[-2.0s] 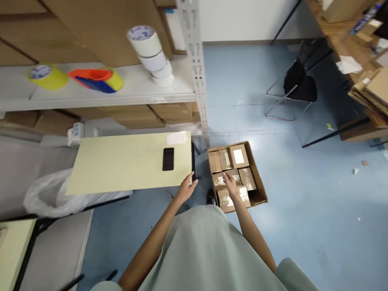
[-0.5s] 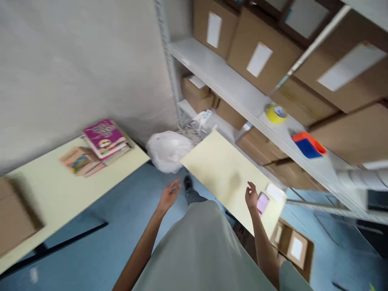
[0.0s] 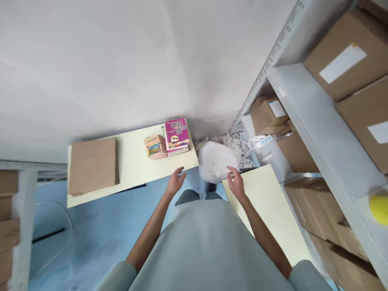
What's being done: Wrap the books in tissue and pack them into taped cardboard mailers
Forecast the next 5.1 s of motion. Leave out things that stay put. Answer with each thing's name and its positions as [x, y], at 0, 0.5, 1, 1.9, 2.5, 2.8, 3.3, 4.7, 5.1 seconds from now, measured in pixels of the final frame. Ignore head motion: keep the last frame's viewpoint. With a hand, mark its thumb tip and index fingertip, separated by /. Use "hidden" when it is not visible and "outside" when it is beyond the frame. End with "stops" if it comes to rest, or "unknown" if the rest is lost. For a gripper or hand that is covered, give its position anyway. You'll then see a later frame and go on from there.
small orange book: [155, 147] [155, 147] [153, 149] [209, 184] [261, 224] [264, 226] [271, 227] [287, 228] [285, 237]
left hand: [186, 171]/[185, 168] [157, 153]/[154, 143] [157, 157]/[155, 146] [205, 195]/[215, 185] [261, 225]/[253, 218] [267, 232]/[257, 222] [265, 238]/[266, 233] [288, 245]/[282, 236] [285, 249]/[283, 231]
right hand: [228, 174]/[227, 167] [192, 163]/[193, 158] [176, 169]/[179, 164] [214, 190]/[204, 188] [270, 240]/[259, 237] [273, 242]/[260, 236] [275, 244]/[265, 232] [294, 250]/[287, 239] [297, 256]/[281, 254]

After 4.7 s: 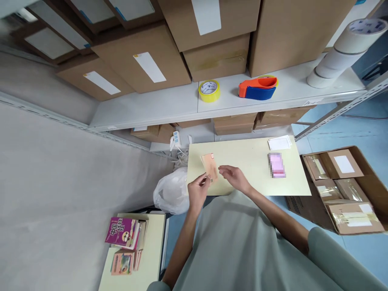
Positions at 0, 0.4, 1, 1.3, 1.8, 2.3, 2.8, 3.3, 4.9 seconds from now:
small orange book: [210, 167] [217, 170] [211, 173] [212, 178] [215, 182] [212, 176] [213, 185] [210, 179] [197, 187]
left hand: [212, 176]/[212, 175] [217, 178]/[212, 170] [204, 182]/[202, 174] [201, 186]/[200, 185] [199, 187]/[194, 191] [199, 186]/[203, 183] [202, 186]/[201, 194] [196, 189]/[198, 184] [196, 187]/[197, 181]
right hand: [219, 172]/[217, 170] [221, 172]/[225, 180] [221, 175]/[223, 173] [220, 180]/[223, 179] [221, 181]/[221, 182] [223, 178]/[219, 175] [218, 184]/[224, 190] [220, 181]/[217, 181] [199, 204]/[197, 204]

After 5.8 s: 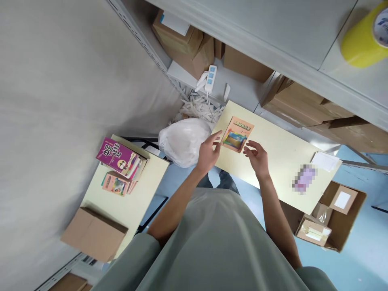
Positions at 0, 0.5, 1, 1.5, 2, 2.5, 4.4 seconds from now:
white tissue sheet: hidden hidden hidden [188, 148] [190, 143] [218, 154] [281, 174]
left hand: [219, 144]/[223, 133] [185, 145]/[183, 138] unknown
right hand: [244, 147]/[246, 143] [214, 153]/[217, 154] [203, 155]/[206, 156] [198, 154]/[199, 155] [186, 150]/[188, 153] [216, 157]/[214, 163] [305, 177]/[302, 176]

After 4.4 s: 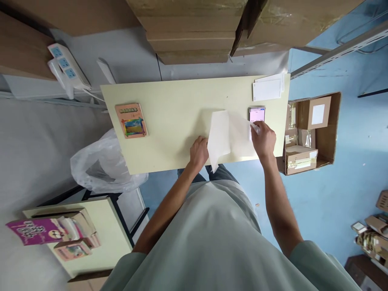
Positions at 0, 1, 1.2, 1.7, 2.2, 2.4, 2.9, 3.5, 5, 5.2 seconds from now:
small orange book: [132, 120] [132, 120] [132, 120] [132, 120] [132, 120] [132, 120] [132, 120] [132, 120] [190, 135] [217, 134]
white tissue sheet: [229, 137] [186, 137] [185, 136] [181, 134] [184, 134] [183, 129] [184, 128] [186, 131] [181, 133] [181, 133]
left hand: [207, 145]/[210, 146] [125, 127]/[128, 137] [132, 135]/[134, 140] [120, 132]/[121, 133] [128, 135]/[119, 132] [168, 133]/[156, 121] unknown
right hand: [253, 126]/[252, 126] [242, 120]/[243, 127] [240, 120]/[241, 128] [239, 116]/[240, 126] [237, 116]/[242, 115] [199, 130]/[205, 114] [208, 139]/[214, 125] [152, 148]/[157, 131] [204, 142]/[203, 141] [227, 141]/[226, 142]

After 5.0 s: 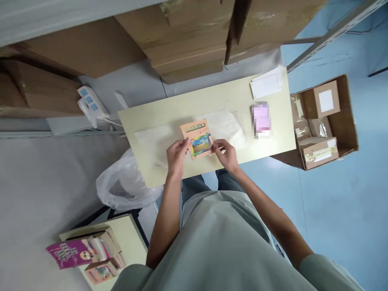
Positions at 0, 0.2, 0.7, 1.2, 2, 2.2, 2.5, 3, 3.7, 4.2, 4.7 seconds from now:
small orange book: [198, 139] [224, 135] [218, 134] [219, 133] [217, 130] [217, 131] [217, 127] [217, 126] [200, 139] [198, 138] [206, 138]
white tissue sheet: [189, 140] [189, 140] [191, 141] [192, 140] [184, 138] [184, 137] [185, 135] [194, 134] [176, 142] [175, 144] [182, 143]
left hand: [189, 138]/[189, 143] [215, 134]/[214, 138] [210, 135]/[210, 137] [211, 134]/[211, 138] [216, 139]/[210, 136] [217, 139]/[214, 138] [220, 138]/[219, 136] [223, 143]/[220, 139] [200, 148]/[203, 152] [188, 150]/[189, 147] [202, 148]/[198, 134]
right hand: [213, 143]/[211, 144] [236, 140]/[234, 141] [238, 140]/[241, 135] [244, 136]/[243, 139] [224, 138]/[219, 132] [226, 134]/[227, 125] [226, 128]/[223, 125] [218, 129]/[216, 123] [190, 122]/[191, 123] [199, 126]/[197, 117] [215, 135]/[216, 137]

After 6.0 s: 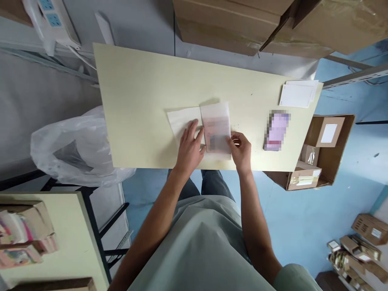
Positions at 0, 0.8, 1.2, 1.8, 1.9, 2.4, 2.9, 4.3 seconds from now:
small orange book: [217, 134] [201, 136] [201, 138] [174, 127] [160, 118] [122, 100] [111, 101] hidden
white tissue sheet: [205, 129] [200, 131] [200, 134] [175, 124] [163, 115] [129, 96] [134, 99] [134, 99]
left hand: [204, 145]/[207, 126] [186, 144]/[184, 123] [190, 149]/[184, 137] [166, 138]/[159, 125] [151, 130]/[142, 114] [119, 114]/[111, 95] [90, 183]/[93, 174] outside
right hand: [228, 136]/[228, 135] [191, 144]/[191, 140] [217, 139]/[217, 133] [192, 131]/[190, 127] [178, 124]/[177, 121] [149, 107]/[148, 103] [165, 157]/[169, 155] outside

